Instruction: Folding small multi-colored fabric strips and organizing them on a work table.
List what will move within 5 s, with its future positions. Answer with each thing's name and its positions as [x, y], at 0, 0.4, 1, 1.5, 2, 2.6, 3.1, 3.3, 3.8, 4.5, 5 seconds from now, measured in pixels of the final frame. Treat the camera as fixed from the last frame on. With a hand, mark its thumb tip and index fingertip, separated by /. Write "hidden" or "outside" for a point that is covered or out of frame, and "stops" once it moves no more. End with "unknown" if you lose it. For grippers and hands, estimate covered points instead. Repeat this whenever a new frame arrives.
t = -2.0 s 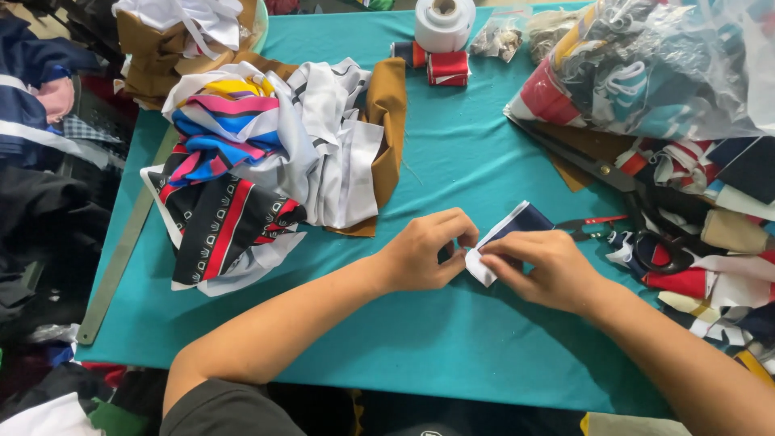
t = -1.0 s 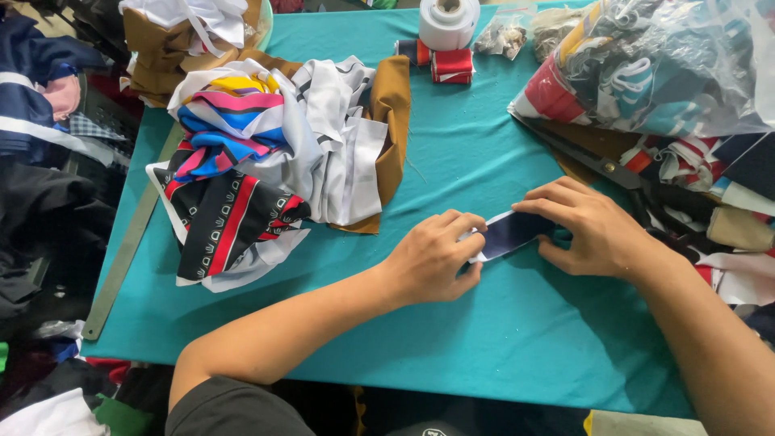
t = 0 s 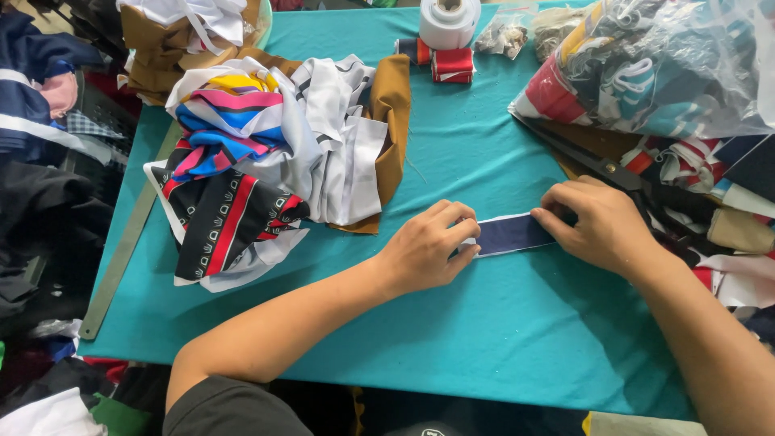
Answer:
navy fabric strip with white edges: [509, 234] [510, 232] [512, 234] [512, 233] [512, 232] [501, 237] stops
left hand: [476, 245]/[470, 239] [477, 244]/[473, 243] [484, 250]/[478, 250] [482, 253]/[487, 250] [492, 271]/[509, 245] [490, 258]/[492, 248] [488, 256]/[484, 252] [487, 257]/[483, 252] [491, 243]/[499, 217] [481, 229]/[484, 228] [491, 243]/[487, 187]
right hand: [535, 215]/[547, 216] [536, 209]/[542, 207] [538, 217]/[547, 211] [543, 213]/[546, 208] [529, 216]/[539, 217] [514, 224]/[516, 226] [511, 227]/[524, 209] [512, 227]/[529, 214] [511, 235]/[510, 232] [504, 234]/[493, 229] [508, 225]/[494, 222]

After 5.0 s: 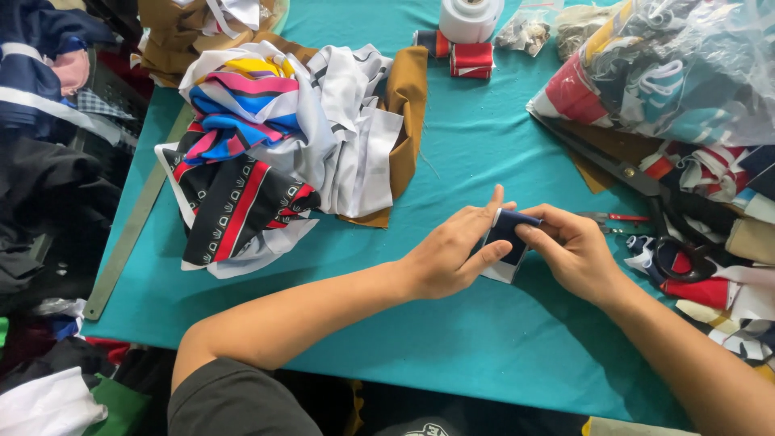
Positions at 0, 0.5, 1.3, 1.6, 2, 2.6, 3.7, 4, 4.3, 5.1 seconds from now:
navy fabric strip with white edges: [509, 239] [506, 247] [500, 248] [501, 248] [506, 234] [502, 234] [506, 230] [507, 231] [507, 237] [541, 203]
left hand: [503, 244]/[502, 186] [502, 233]/[513, 203] [486, 228]/[494, 220] [492, 234]/[494, 223] [497, 237]/[499, 217] [493, 233]/[494, 222] [495, 240]/[501, 221] [496, 239]/[498, 225] [493, 239]/[493, 222] [535, 202]/[522, 213]
right hand: [521, 226]/[506, 222] [514, 228]/[497, 232] [513, 236]/[504, 227] [519, 238]/[506, 230] [510, 238]/[505, 228] [513, 241]/[508, 231] [505, 240]/[503, 229] [512, 240]/[502, 226] [509, 243]/[497, 225] [534, 210]/[533, 203]

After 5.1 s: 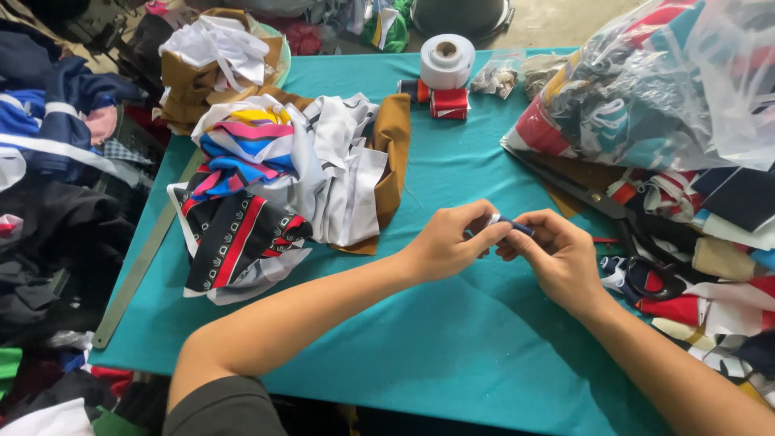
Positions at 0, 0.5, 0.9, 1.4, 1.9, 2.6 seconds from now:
navy fabric strip with white edges: [512, 225] [534, 210] [537, 194] [637, 209] hidden hidden
left hand: [505, 224]/[496, 235] [540, 191]/[513, 220] [531, 195]/[510, 213] [532, 204]/[512, 223] [536, 222]/[509, 232] [542, 239]/[513, 240]
right hand: [507, 233]/[507, 226] [533, 218]/[528, 211] [539, 205]/[539, 194] [638, 220]/[675, 213] outside [747, 173]/[757, 176]

